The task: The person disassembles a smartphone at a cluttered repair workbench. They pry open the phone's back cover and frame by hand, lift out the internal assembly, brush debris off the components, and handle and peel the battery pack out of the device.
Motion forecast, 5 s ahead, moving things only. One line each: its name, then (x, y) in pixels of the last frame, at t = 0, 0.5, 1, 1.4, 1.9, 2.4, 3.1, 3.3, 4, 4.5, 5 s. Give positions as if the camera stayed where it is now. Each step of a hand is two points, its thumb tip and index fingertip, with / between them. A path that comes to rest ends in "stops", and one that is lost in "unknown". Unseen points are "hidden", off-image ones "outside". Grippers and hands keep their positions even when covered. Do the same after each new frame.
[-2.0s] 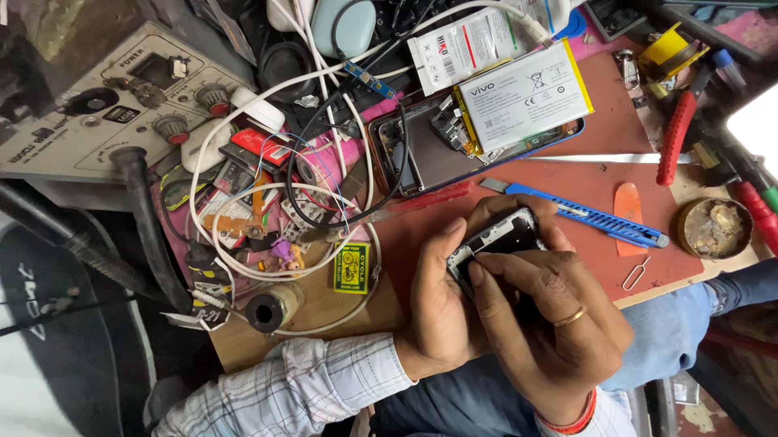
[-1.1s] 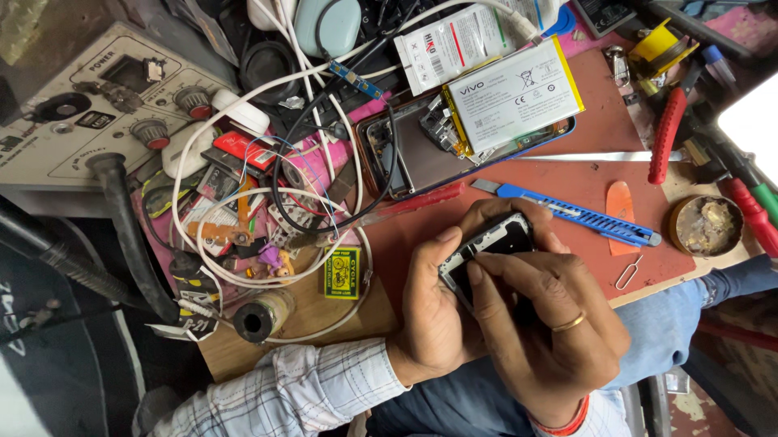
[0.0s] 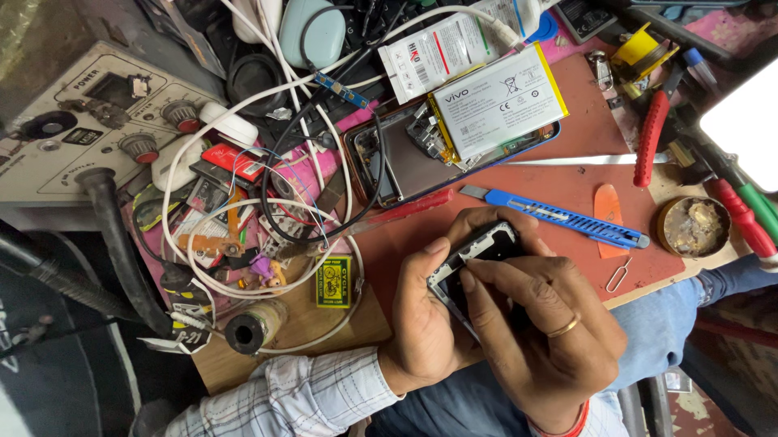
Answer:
small thin metal scraping blade: (463, 259) (480, 249) (485, 246) (489, 244) (494, 242) (493, 243) hidden hidden (540, 270) (517, 245) hidden
left hand: (433, 237)/(511, 228) (438, 238)/(513, 225) (431, 234)/(515, 233) (430, 237)/(516, 230) (430, 242)/(513, 227) (431, 243)/(513, 227) (431, 237)/(512, 224) (433, 237)/(514, 221) (439, 236)/(518, 211) (438, 236)/(511, 208) (438, 234)/(500, 217)
right hand: (469, 273)/(492, 259) (488, 262)/(510, 248) (490, 260)/(512, 245) (480, 267)/(504, 252) (500, 258)/(522, 252) (498, 255)/(521, 245) (508, 246)/(525, 239) (514, 247)/(528, 241) (555, 282)/(571, 282) (526, 258)/(546, 256) (520, 253)/(540, 246)

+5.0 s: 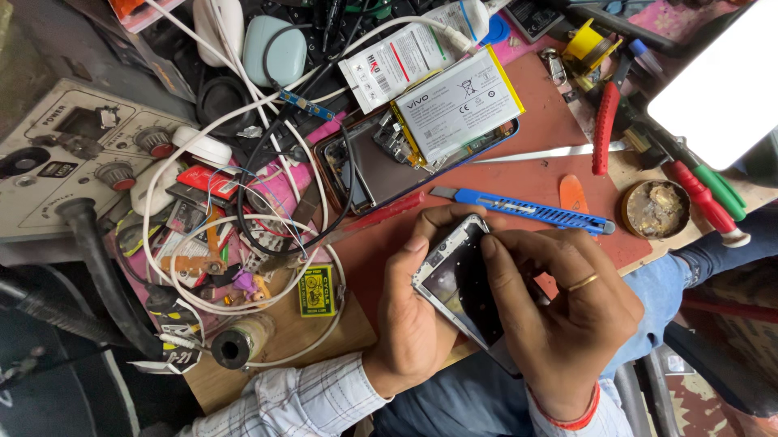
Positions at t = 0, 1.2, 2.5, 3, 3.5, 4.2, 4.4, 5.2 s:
small thin metal scraping blade: hidden hidden (553, 309) (564, 302) (532, 299) (436, 285) (435, 269) (445, 261)
left hand: (412, 235)/(472, 214) (421, 237)/(480, 222) (414, 236)/(472, 224) (411, 234)/(471, 226) (409, 233)/(469, 224) (425, 227)/(481, 218) stops
right hand: (493, 247)/(511, 239) (514, 256)/(528, 239) (567, 320)/(584, 308) (570, 317)/(578, 304) (542, 317)/(554, 299) (449, 308)/(461, 283) (444, 290)/(460, 267) (456, 283)/(468, 264)

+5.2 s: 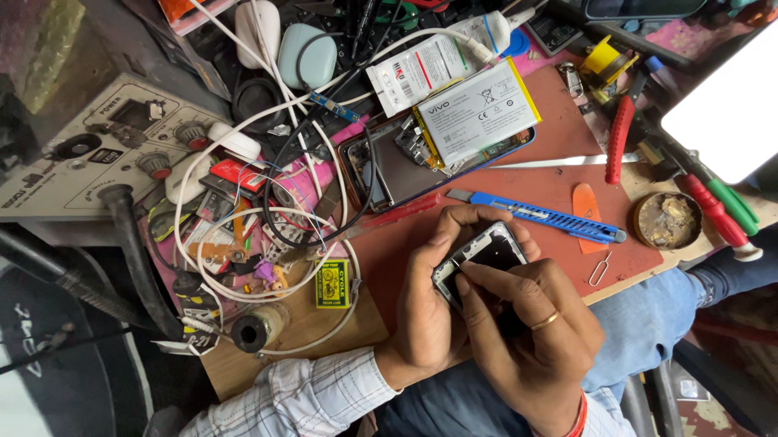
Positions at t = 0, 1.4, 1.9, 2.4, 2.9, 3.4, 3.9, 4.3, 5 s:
smartphone frame with black and silver plate: (501, 289) (502, 291) (502, 291) (501, 289) (499, 289) (499, 290) (497, 291) (497, 305) (492, 304)
left hand: (441, 230)/(496, 224) (441, 236)/(495, 227) (441, 233)/(496, 230) (443, 236)/(495, 232) (440, 237)/(493, 233) (441, 242)/(497, 234) (443, 240)/(499, 234) (449, 237)/(496, 234) (440, 232)/(490, 239)
right hand: (466, 285)/(480, 267) (472, 288)/(488, 267) (471, 290)/(487, 269) (469, 288)/(482, 269) (450, 300)/(466, 274) (462, 302)/(475, 276) (463, 316)/(459, 284) (492, 336)/(466, 298) (556, 409)/(524, 355)

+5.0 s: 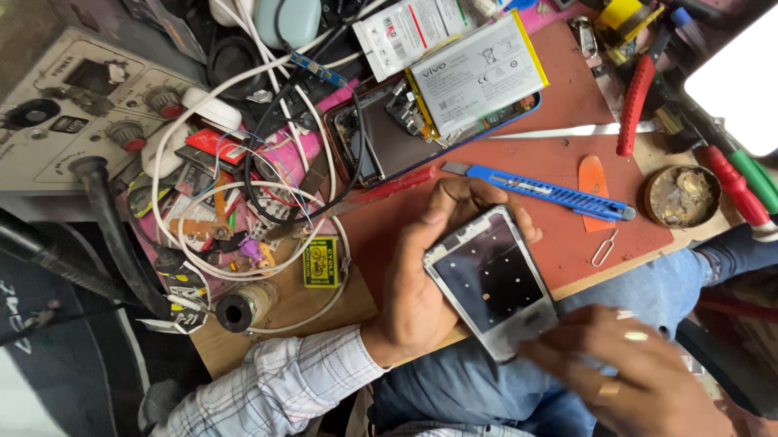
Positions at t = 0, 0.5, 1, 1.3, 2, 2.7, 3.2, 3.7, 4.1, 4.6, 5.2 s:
smartphone frame with black and silver plate: (491, 284) (455, 260) (491, 246) (485, 252) (507, 253) (470, 244) (476, 251) stops
small thin metal scraping blade: hidden hidden hidden (603, 266) (552, 268) (557, 256) (565, 244) (561, 239) (559, 235) (558, 238) (556, 242)
left hand: (437, 208)/(491, 215) (323, 180)/(429, 177) (456, 266)/(467, 229) (438, 276)/(449, 250) (440, 278)/(459, 252) (434, 267)/(433, 239) (428, 274)/(439, 244) stops
right hand: (554, 389)/(523, 336) (568, 309)/(575, 299) (622, 220)/(615, 219) (610, 262)/(635, 268) (562, 292)/(583, 275) (565, 278)/(582, 261) (571, 265)/(587, 249) (541, 273)/(552, 248) (565, 260)/(579, 239) (567, 265)/(579, 247) (563, 262)/(580, 250)

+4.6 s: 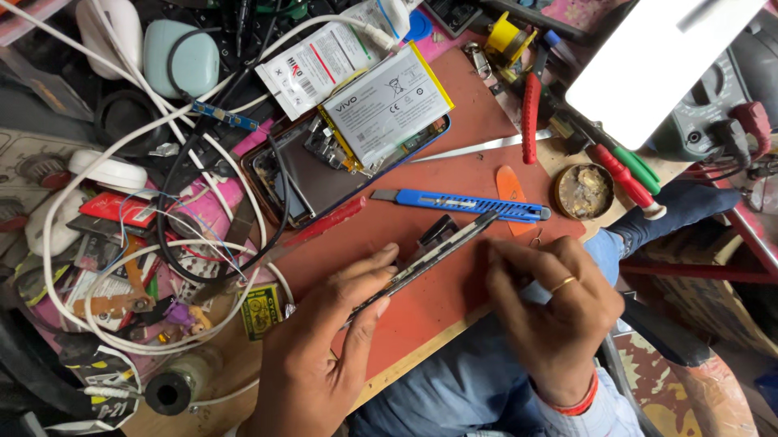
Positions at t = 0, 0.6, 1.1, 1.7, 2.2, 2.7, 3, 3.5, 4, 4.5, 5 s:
smartphone frame with black and silver plate: (419, 263) (419, 265) (424, 266) (426, 264) (428, 262) (405, 255) (407, 298) stops
small thin metal scraping blade: (488, 239) (487, 243) hidden hidden hidden (451, 268) (475, 257) (479, 241) (478, 235) hidden hidden
left hand: (378, 299)/(383, 269) (378, 299)/(381, 268) (375, 302)/(383, 274) (376, 299)/(384, 271) (375, 298)/(384, 272) (376, 286)/(370, 254) (387, 307)/(389, 252) (384, 313)/(390, 262) stops
right hand: (500, 262)/(507, 245) (496, 261)/(508, 247) (494, 264)/(504, 246) (457, 287)/(458, 265) (378, 354)/(381, 326) (462, 289)/(481, 270) (475, 267)/(497, 253) (484, 256)/(500, 242) (485, 254)/(502, 239) (479, 253)/(492, 237) (472, 260)/(484, 241)

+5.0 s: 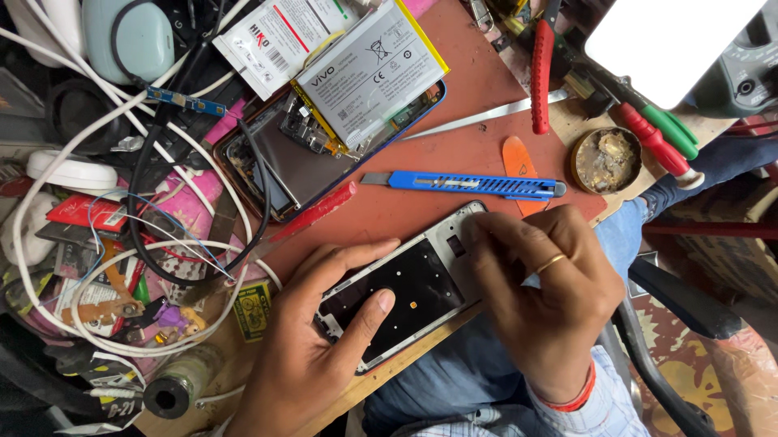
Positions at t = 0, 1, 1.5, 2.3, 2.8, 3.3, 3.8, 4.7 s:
smartphone frame with black and silver plate: (408, 286) (412, 285) (412, 284) (414, 285) (421, 282) (424, 279) (417, 281) (414, 289)
left hand: (386, 297)/(390, 249) (395, 293)/(396, 246) (395, 292)/(397, 246) (396, 293)/(397, 246) (393, 290)/(398, 238) (394, 286)/(398, 233) (398, 286)/(399, 237) (397, 292)/(392, 244)
right hand: (482, 239)/(495, 219) (458, 251)/(466, 228) (477, 234)/(486, 216) (489, 222)/(504, 204) (420, 276)/(424, 250) (416, 278)/(416, 252) (497, 218)/(505, 199) (512, 262)/(533, 239)

